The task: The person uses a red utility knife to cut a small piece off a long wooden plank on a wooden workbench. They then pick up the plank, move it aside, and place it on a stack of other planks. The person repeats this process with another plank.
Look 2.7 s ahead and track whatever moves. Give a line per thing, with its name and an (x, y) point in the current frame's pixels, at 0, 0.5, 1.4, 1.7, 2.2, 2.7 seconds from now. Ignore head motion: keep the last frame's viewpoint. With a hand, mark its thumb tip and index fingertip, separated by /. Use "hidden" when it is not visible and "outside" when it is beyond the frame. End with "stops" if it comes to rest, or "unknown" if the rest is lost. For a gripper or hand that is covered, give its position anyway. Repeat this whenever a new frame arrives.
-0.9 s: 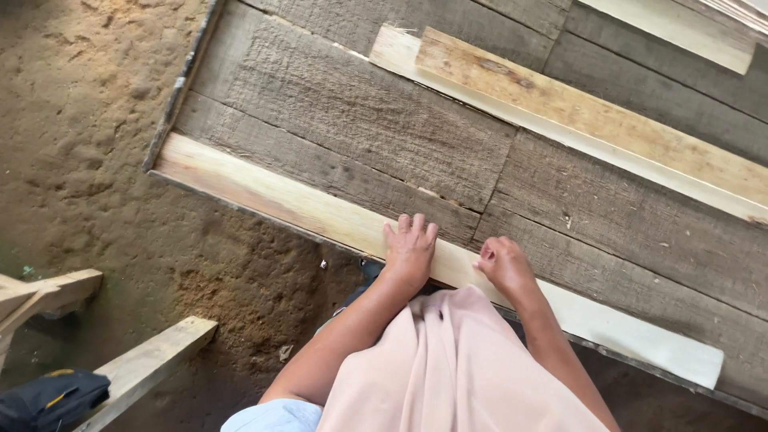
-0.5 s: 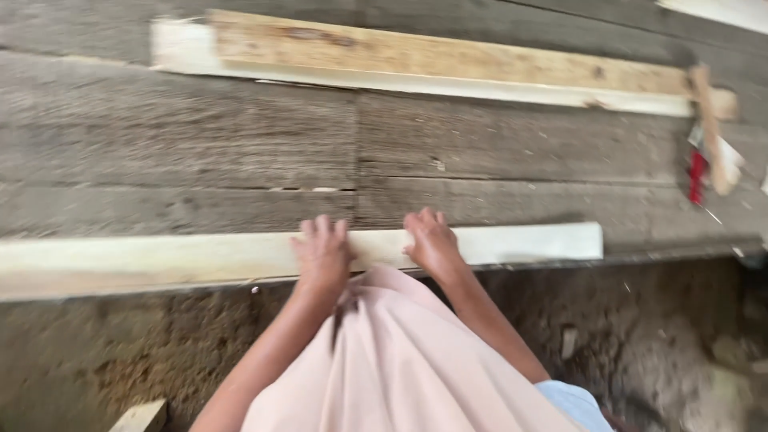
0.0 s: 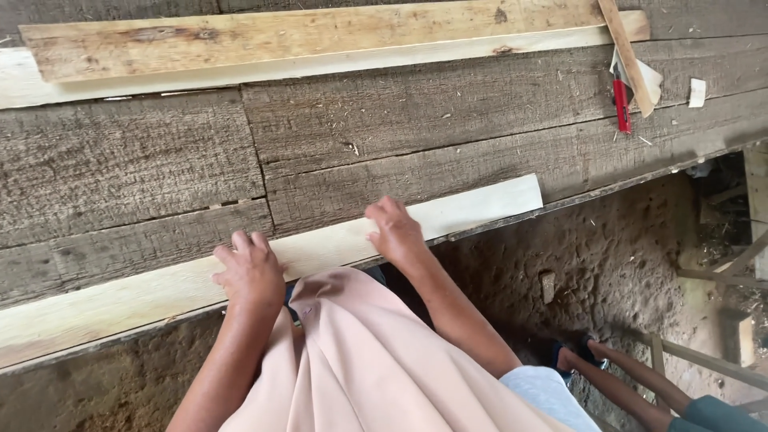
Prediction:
red utility knife: (620, 103) (620, 103) (620, 103) (620, 103) (636, 75) (649, 42)
short brown wooden slat: (625, 53) (625, 53) (625, 53) (625, 53) (622, 43) (666, 22)
left hand: (281, 268)/(257, 252) (294, 246)/(285, 235) (383, 208)/(365, 213) (490, 144)/(472, 154) (561, 113)/(547, 117) (555, 51)/(541, 57)
right hand: (368, 239)/(370, 222) (407, 233)/(418, 217) (513, 160)/(519, 165) (601, 110)/(612, 100) (624, 96)/(637, 80) (635, 57)/(646, 50)

